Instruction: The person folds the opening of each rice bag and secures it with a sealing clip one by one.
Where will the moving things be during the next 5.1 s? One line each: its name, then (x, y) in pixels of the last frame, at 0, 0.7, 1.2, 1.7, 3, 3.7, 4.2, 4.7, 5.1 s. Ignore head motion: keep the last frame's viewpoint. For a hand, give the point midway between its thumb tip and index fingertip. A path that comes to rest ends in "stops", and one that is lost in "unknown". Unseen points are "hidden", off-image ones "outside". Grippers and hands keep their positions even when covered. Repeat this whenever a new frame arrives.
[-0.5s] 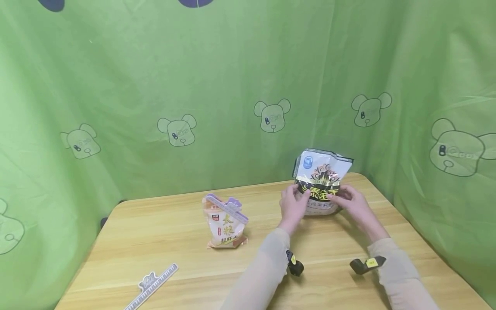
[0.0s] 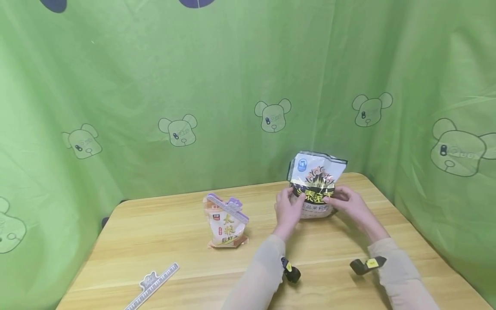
large white and black rice bag: (315, 186) (307, 191) (301, 195) (295, 201) (293, 204) stops
left hand: (310, 189) (302, 195) (297, 200) (292, 208) (285, 210) (282, 195) (278, 184) stops
right hand: (338, 194) (331, 199) (325, 204) (320, 209) (328, 208) (330, 188) (305, 170) (299, 171) (299, 170)

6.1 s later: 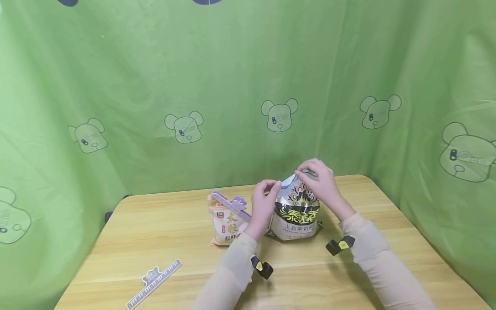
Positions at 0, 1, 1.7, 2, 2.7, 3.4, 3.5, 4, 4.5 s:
left hand: (292, 182) (303, 175) (292, 185) (289, 187) (284, 190) (284, 188) (283, 189) (269, 204) (249, 220)

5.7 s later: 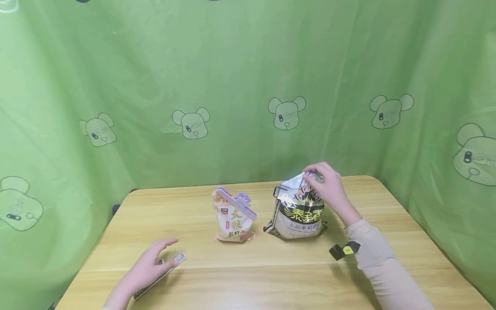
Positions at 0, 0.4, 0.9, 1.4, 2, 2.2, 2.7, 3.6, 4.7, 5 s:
white and black sealing clip: (160, 276) (160, 276) (159, 274) (159, 273) (158, 274) (158, 272) (162, 260) (187, 235) (229, 220) (245, 215)
left hand: (191, 248) (182, 257) (177, 266) (177, 265) (176, 263) (177, 261) (181, 248) (203, 223) (242, 210) (255, 207)

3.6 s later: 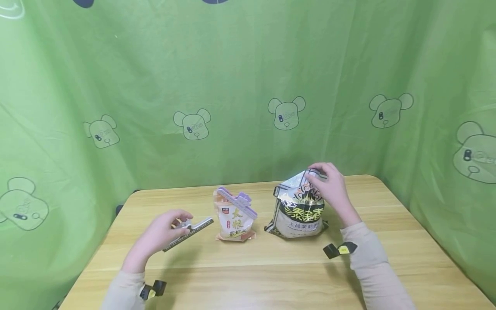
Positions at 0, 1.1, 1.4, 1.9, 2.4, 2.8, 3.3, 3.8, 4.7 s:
white and black sealing clip: (188, 233) (229, 219) (245, 213) (261, 202) (274, 187) (276, 180) (275, 181) (276, 183) (281, 187)
left hand: (204, 222) (242, 209) (256, 206) (270, 195) (280, 183) (283, 178) (283, 180) (283, 184) (288, 187)

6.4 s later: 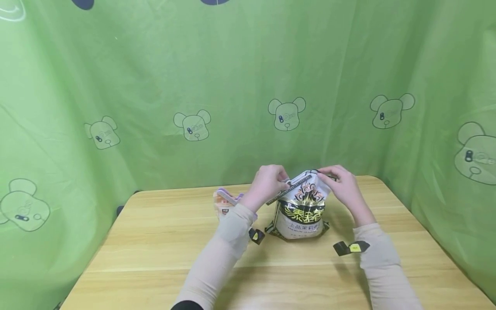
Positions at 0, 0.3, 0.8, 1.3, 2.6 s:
left hand: (300, 183) (302, 182) (307, 179) (308, 178) (299, 177)

